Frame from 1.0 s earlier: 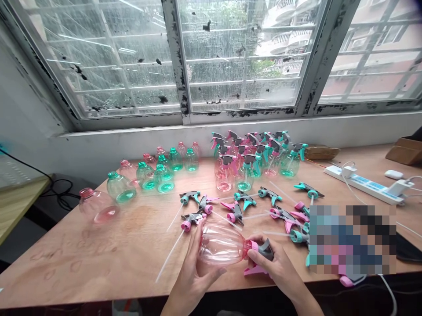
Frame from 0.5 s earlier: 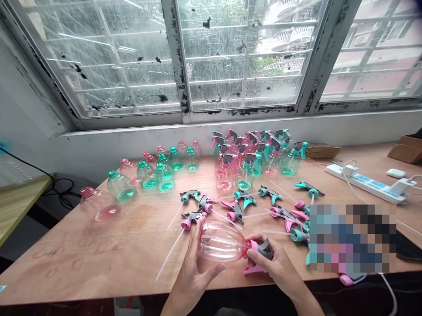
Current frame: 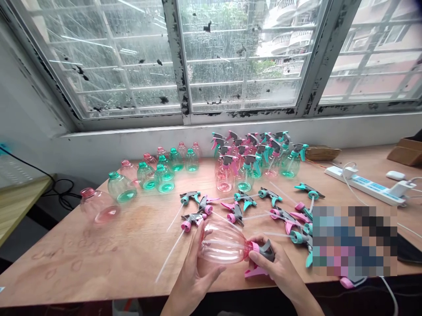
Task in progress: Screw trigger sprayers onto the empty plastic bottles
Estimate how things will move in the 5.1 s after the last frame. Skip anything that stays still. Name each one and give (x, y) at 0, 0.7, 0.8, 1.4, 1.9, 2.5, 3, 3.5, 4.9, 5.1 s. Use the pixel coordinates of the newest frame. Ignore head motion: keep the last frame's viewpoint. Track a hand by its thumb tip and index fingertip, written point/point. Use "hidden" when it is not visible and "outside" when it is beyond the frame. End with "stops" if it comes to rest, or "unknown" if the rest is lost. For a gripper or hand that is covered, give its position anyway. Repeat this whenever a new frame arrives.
right hand: (248, 251)/(248, 246) (248, 255)/(248, 245) (248, 255)/(247, 244) (247, 253)/(247, 244) (247, 252)/(246, 246) (246, 253)/(247, 248) (247, 253)/(249, 254) (248, 252)/(249, 248) (247, 256)/(250, 258) (248, 254)/(250, 259)

